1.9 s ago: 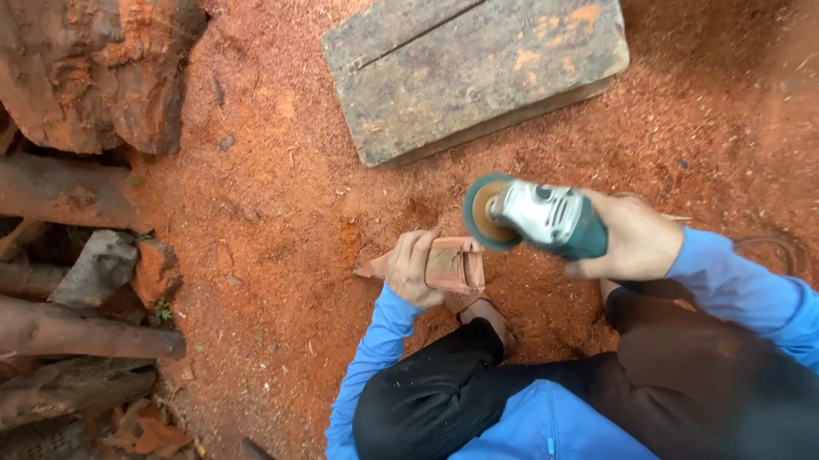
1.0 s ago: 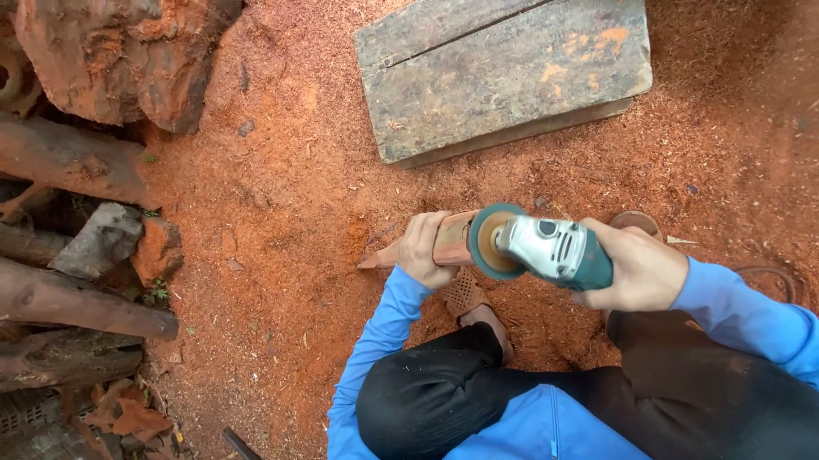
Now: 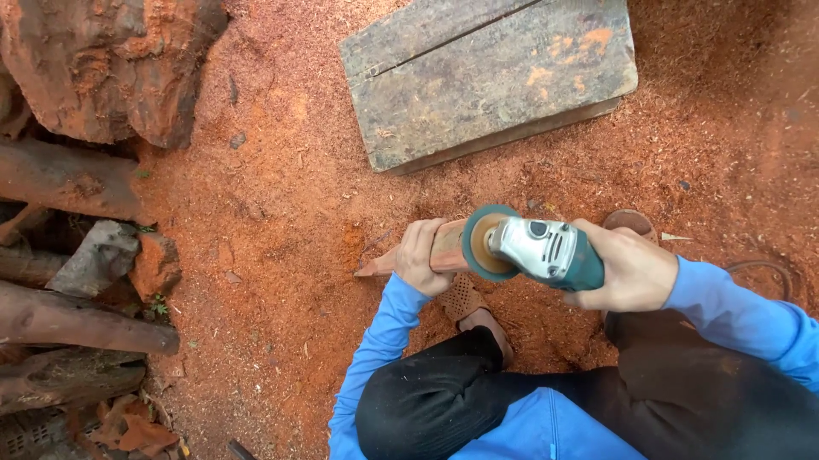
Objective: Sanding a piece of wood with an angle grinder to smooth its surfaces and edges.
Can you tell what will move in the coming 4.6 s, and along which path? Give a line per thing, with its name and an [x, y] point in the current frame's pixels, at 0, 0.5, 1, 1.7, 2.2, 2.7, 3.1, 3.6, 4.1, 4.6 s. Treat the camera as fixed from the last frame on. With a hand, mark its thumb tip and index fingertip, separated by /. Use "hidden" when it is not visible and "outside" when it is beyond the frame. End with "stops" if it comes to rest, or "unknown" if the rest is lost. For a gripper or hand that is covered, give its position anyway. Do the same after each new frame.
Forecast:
teal and silver angle grinder: [543, 249] [584, 219] [580, 224] [572, 226] [582, 217] [574, 218] [582, 225] [585, 195] [614, 208] [591, 223]
tapered hollow wooden sheath: [427, 250] [428, 223] [437, 236] [443, 258] [439, 249] [430, 250] [420, 263] [424, 276] [467, 239] [464, 254]
left hand: [450, 256]/[445, 221] [444, 230]/[438, 192] [444, 257]/[459, 222] [462, 271]/[461, 242] [450, 264]/[439, 231] [457, 242]/[423, 206] [459, 242]/[431, 203] [478, 257]/[454, 215] [492, 252]/[469, 214] [505, 252]/[483, 220]
right hand: [577, 303]/[566, 249] [602, 276]/[605, 209] [594, 276]/[599, 207] [585, 276]/[591, 207] [592, 273]/[604, 204] [588, 274]/[595, 211] [598, 277]/[604, 212] [588, 258]/[615, 201] [605, 267]/[641, 207] [606, 269]/[621, 212]

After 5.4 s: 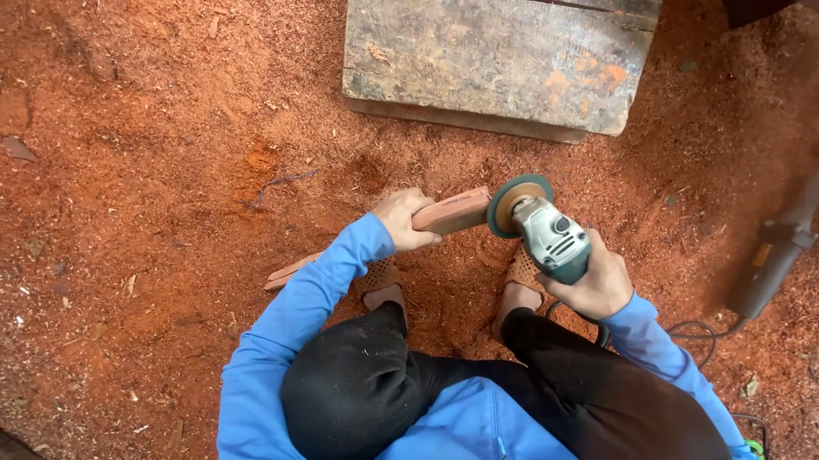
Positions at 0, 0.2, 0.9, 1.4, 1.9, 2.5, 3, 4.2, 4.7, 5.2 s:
teal and silver angle grinder: [549, 234] [551, 232] [556, 239] [547, 233] [560, 240] [548, 237] [545, 241] [636, 277] [655, 260] [606, 229]
tapered hollow wooden sheath: [397, 231] [397, 233] [396, 238] [395, 238] [390, 232] [386, 228] [382, 228] [398, 215] [429, 194] [452, 202]
left hand: [437, 240]/[435, 218] [438, 242]/[441, 219] [429, 249]/[434, 212] [431, 247]/[427, 201] [427, 249]/[428, 194] [435, 234]/[429, 186] [435, 228]/[435, 182] [455, 217]/[436, 177] [460, 198]/[467, 170] [471, 205]/[487, 160]
right hand: [536, 280]/[567, 237] [536, 280]/[566, 235] [540, 287]/[570, 242] [535, 284]/[561, 237] [540, 289]/[568, 244] [532, 286]/[559, 239] [538, 281]/[564, 236] [611, 326]/[654, 287] [615, 305]/[641, 268] [599, 266]/[637, 229]

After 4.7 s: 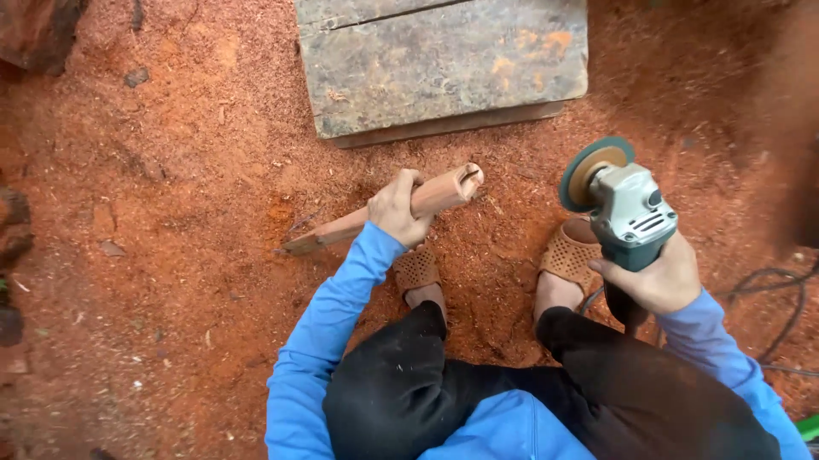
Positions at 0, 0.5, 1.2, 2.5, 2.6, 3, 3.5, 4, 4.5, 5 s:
teal and silver angle grinder: [630, 212] [570, 195] [540, 196] [540, 199] [533, 199] [525, 198] [564, 179] [608, 182] [534, 224] [498, 229]
tapered hollow wooden sheath: [397, 208] [420, 210] [411, 224] [406, 227] [406, 226] [404, 229] [411, 230] [395, 214] [391, 190] [387, 192]
left hand: [427, 204]/[422, 178] [442, 208]/[440, 165] [441, 223]/[442, 178] [436, 226]/[438, 184] [435, 226]/[438, 184] [439, 228]/[440, 187] [438, 244]/[433, 200] [403, 234]/[406, 201] [423, 208]/[406, 162] [417, 207]/[410, 167]
right hand: [600, 267]/[620, 224] [573, 233]/[601, 186] [546, 234]/[573, 186] [544, 235]/[572, 192] [542, 237]/[567, 191] [535, 237]/[557, 185] [548, 221]/[586, 181] [592, 234]/[619, 185] [565, 275]/[564, 211] [542, 272]/[528, 207]

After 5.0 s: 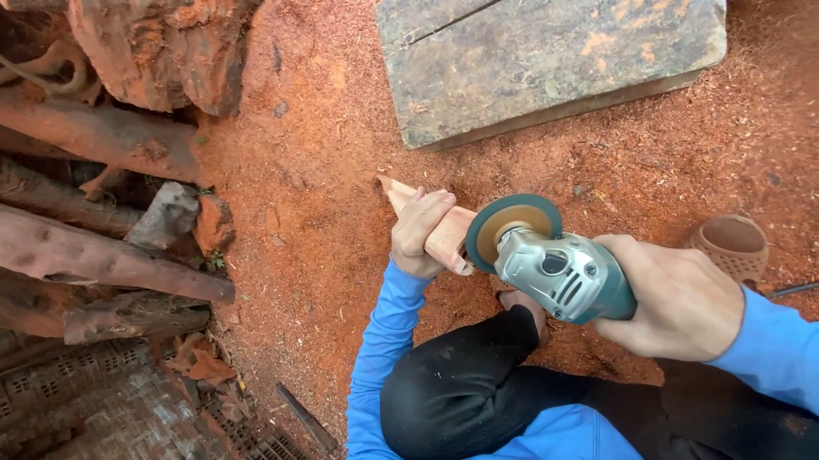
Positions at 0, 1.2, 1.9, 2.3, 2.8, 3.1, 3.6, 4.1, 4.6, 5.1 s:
teal and silver angle grinder: [553, 268] [544, 269] [546, 272] [547, 272] [553, 271] [596, 252] [589, 248] [576, 252] [646, 231] [645, 242]
left hand: [467, 238]/[454, 201] [469, 246]/[456, 207] [470, 245]/[458, 207] [470, 244]/[458, 206] [473, 245]/[458, 205] [472, 245]/[456, 202] [469, 239]/[458, 201] [474, 241]/[460, 200] [483, 233]/[444, 198] [460, 256]/[448, 207]
right hand: [609, 323]/[591, 244] [597, 321]/[582, 245] [600, 326]/[586, 248] [599, 325]/[587, 247] [608, 323]/[595, 246] [639, 315]/[643, 235] [630, 310]/[637, 233] [622, 310]/[629, 234] [653, 300]/[692, 229] [647, 308]/[683, 233]

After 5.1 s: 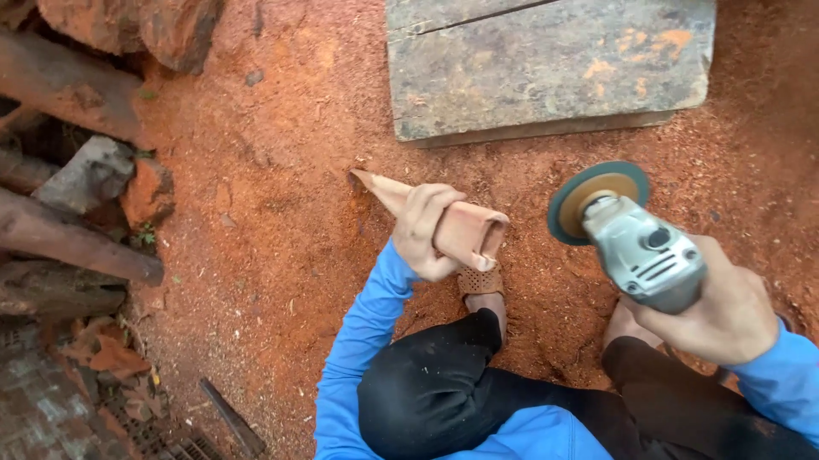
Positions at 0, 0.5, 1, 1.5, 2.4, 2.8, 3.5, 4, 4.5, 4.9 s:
teal and silver angle grinder: [639, 249] [621, 262] [579, 275] [586, 273] [640, 263] [589, 287] [546, 295] [547, 293] [559, 289] [564, 280]
tapered hollow wooden sheath: [438, 218] [448, 250] [450, 252] [450, 250] [446, 259] stops
left hand: [464, 248]/[459, 196] [468, 273]/[486, 233] [472, 280]/[495, 237] [467, 275]/[492, 236] [483, 263]/[448, 244] [481, 270]/[463, 232] [486, 280]/[466, 235] [487, 282]/[468, 238] [486, 275]/[470, 234] [476, 268]/[468, 232]
right hand: [635, 310]/[673, 243] [639, 327]/[652, 258] [612, 335]/[608, 271] [622, 331]/[624, 258] [647, 326]/[683, 258] [620, 349]/[618, 279] [599, 347]/[580, 276] [598, 345]/[581, 278] [602, 344]/[594, 272] [607, 336]/[608, 267]

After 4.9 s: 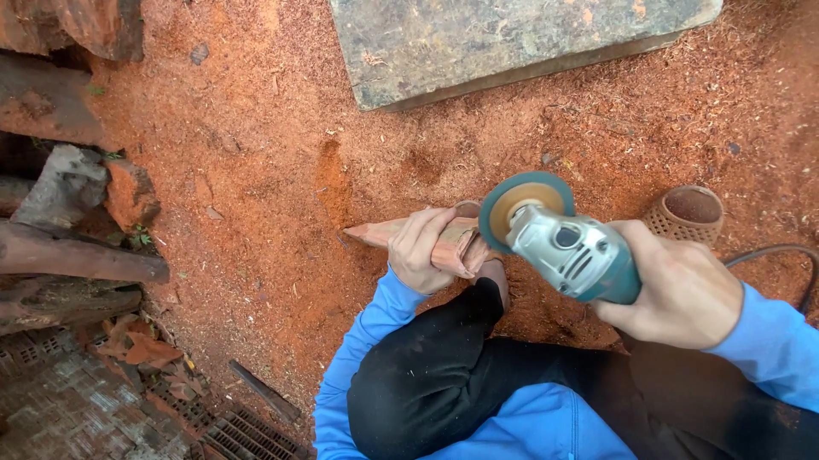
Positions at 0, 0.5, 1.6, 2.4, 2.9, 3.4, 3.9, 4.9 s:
teal and silver angle grinder: [563, 250] [572, 242] [595, 206] [583, 206] [603, 191] [574, 205] [572, 200] [547, 213]
tapered hollow wooden sheath: [426, 241] [422, 239] [428, 244] [450, 229] [457, 216] [453, 226] [447, 224] [450, 208]
left hand: [466, 247]/[452, 210] [469, 246]/[448, 206] [452, 249]/[451, 231] [468, 234]/[454, 170] [444, 206]/[460, 150] [411, 194]/[457, 152] [402, 189]/[432, 155] [402, 164]/[429, 126]
right hand: [613, 308]/[612, 231] [618, 302]/[622, 228] [615, 275]/[625, 200] [599, 263]/[622, 188] [612, 258]/[642, 176] [593, 263]/[609, 182] [592, 263]/[606, 184] [572, 265]/[585, 189]

